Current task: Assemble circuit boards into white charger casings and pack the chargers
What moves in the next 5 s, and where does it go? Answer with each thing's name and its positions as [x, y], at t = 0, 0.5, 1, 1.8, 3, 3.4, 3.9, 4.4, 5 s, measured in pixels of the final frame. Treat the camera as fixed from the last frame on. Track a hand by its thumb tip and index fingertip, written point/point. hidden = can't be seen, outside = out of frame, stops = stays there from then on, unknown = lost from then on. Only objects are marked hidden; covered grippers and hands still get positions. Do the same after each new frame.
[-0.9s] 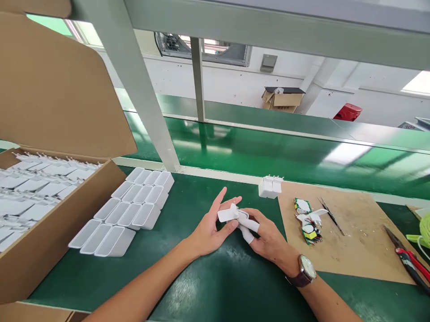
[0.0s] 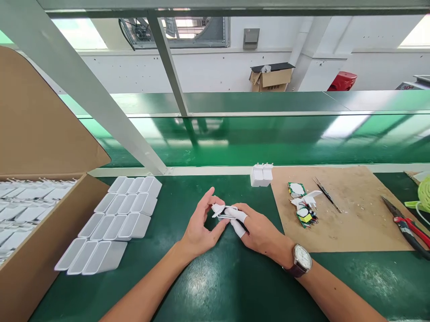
circuit board with white plug cap: [221, 212] [220, 213] [220, 212] [220, 212] hidden hidden hidden [232, 205] [233, 212]
left hand: [226, 219]/[213, 189] [224, 220]/[213, 192] [223, 221]/[214, 193] [224, 220]/[215, 192] [237, 234]/[229, 205] [237, 237]/[228, 206] [237, 235]/[228, 204] [218, 211]/[220, 200] [231, 222]/[230, 198]
right hand: [237, 222]/[225, 211] [237, 223]/[226, 210] [238, 222]/[228, 211] [235, 225]/[225, 208] [237, 213]/[230, 215] [235, 216]/[226, 225] [237, 213]/[228, 217] [231, 230]/[237, 200] [229, 232]/[232, 194]

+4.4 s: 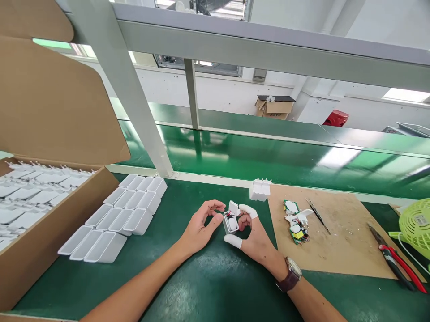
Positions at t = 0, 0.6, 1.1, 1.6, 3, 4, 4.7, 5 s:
white charger casing: [231, 223] [228, 224] [225, 226] [225, 222] [245, 180] [247, 194] stops
bunch of empty white casings: [93, 245] [93, 245] [93, 245] [93, 245] hidden hidden [99, 250] [102, 249]
left hand: [221, 215]/[223, 206] [231, 227]/[232, 205] [228, 236]/[234, 226] [229, 232]/[227, 230] [253, 190]/[249, 171] [254, 206]/[245, 168] [103, 275]/[98, 264] [109, 264]/[101, 263]
right hand: [229, 237]/[237, 208] [227, 238]/[233, 203] [227, 239]/[233, 202] [225, 239]/[233, 202] [260, 200]/[263, 183] [267, 202]/[272, 185] [241, 237]/[240, 218] [243, 238]/[240, 217]

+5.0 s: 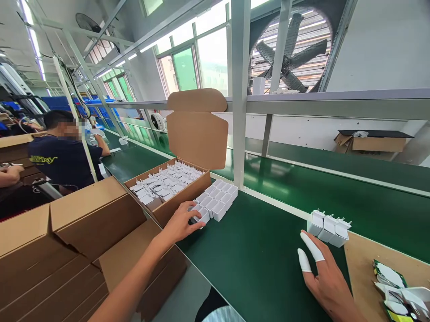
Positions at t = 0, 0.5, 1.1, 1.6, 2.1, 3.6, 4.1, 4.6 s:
bunch of empty white casings: [199, 215] [240, 212] [242, 197] [246, 196] stops
bunch of empty white casings: [212, 205] [212, 205] [212, 205] [214, 205] [246, 216] [250, 206] stops
left hand: [205, 223]/[199, 221] [244, 221]/[242, 224] [238, 193]/[234, 185] [217, 211]/[206, 186] [247, 225]/[240, 190] [231, 210]/[239, 182] [217, 204]/[220, 180] [212, 206]/[221, 180]

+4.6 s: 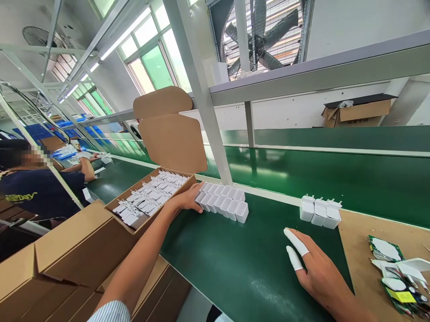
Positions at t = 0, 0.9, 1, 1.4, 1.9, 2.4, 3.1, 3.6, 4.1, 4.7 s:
white charger casing: hidden hidden hidden hidden hidden hidden hidden [231, 205] [283, 227] [285, 229]
circuit board with white plug cap: [402, 294] [402, 294] [402, 294] [402, 294] [402, 294] [402, 294] [402, 294] [402, 294] [402, 294] [396, 272]
right hand: [294, 250]/[288, 229] [295, 251]/[286, 229] [295, 250]/[287, 229] [296, 252]/[287, 229] [296, 251]/[287, 229] [297, 250]/[288, 227] [296, 251]/[289, 229] [297, 251]/[288, 227] [312, 236]/[299, 220] [395, 287]/outside

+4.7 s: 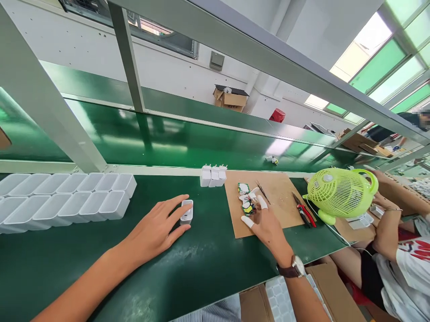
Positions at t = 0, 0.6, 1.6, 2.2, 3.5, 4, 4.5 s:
circuit board with white plug cap: [248, 207] [218, 213] [196, 220] stops
circuit board with white plug cap: [272, 160] [272, 160] [272, 160] [248, 157] [232, 175] stops
left hand: [186, 224]/[191, 208] [187, 226]/[193, 204] [193, 227]/[196, 216] [189, 223]/[195, 209] [191, 226]/[189, 195] [189, 226]/[185, 191] [183, 231]/[178, 192]
right hand: [247, 214]/[257, 194] [221, 223]/[223, 200] [219, 230]/[209, 217] [246, 159]/[248, 155] unknown

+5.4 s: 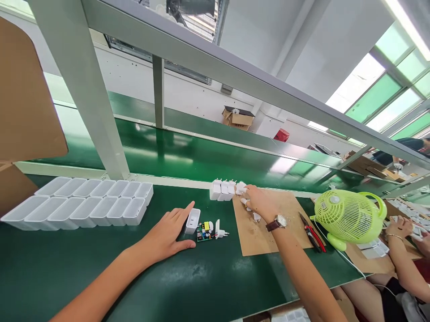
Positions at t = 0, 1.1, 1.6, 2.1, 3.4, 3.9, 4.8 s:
circuit board with white plug cap: [206, 232] [205, 231] [211, 221] [207, 218] stops
circuit board with white plug cap: [241, 189] [245, 198] stops
left hand: [195, 240]/[194, 203] [196, 242]/[195, 203] [195, 241]/[194, 204] [191, 229]/[198, 206] [193, 228]/[202, 209] stops
right hand: [249, 199]/[243, 196] [215, 240]/[205, 221] [220, 230]/[216, 209] [216, 230]/[212, 213] stops

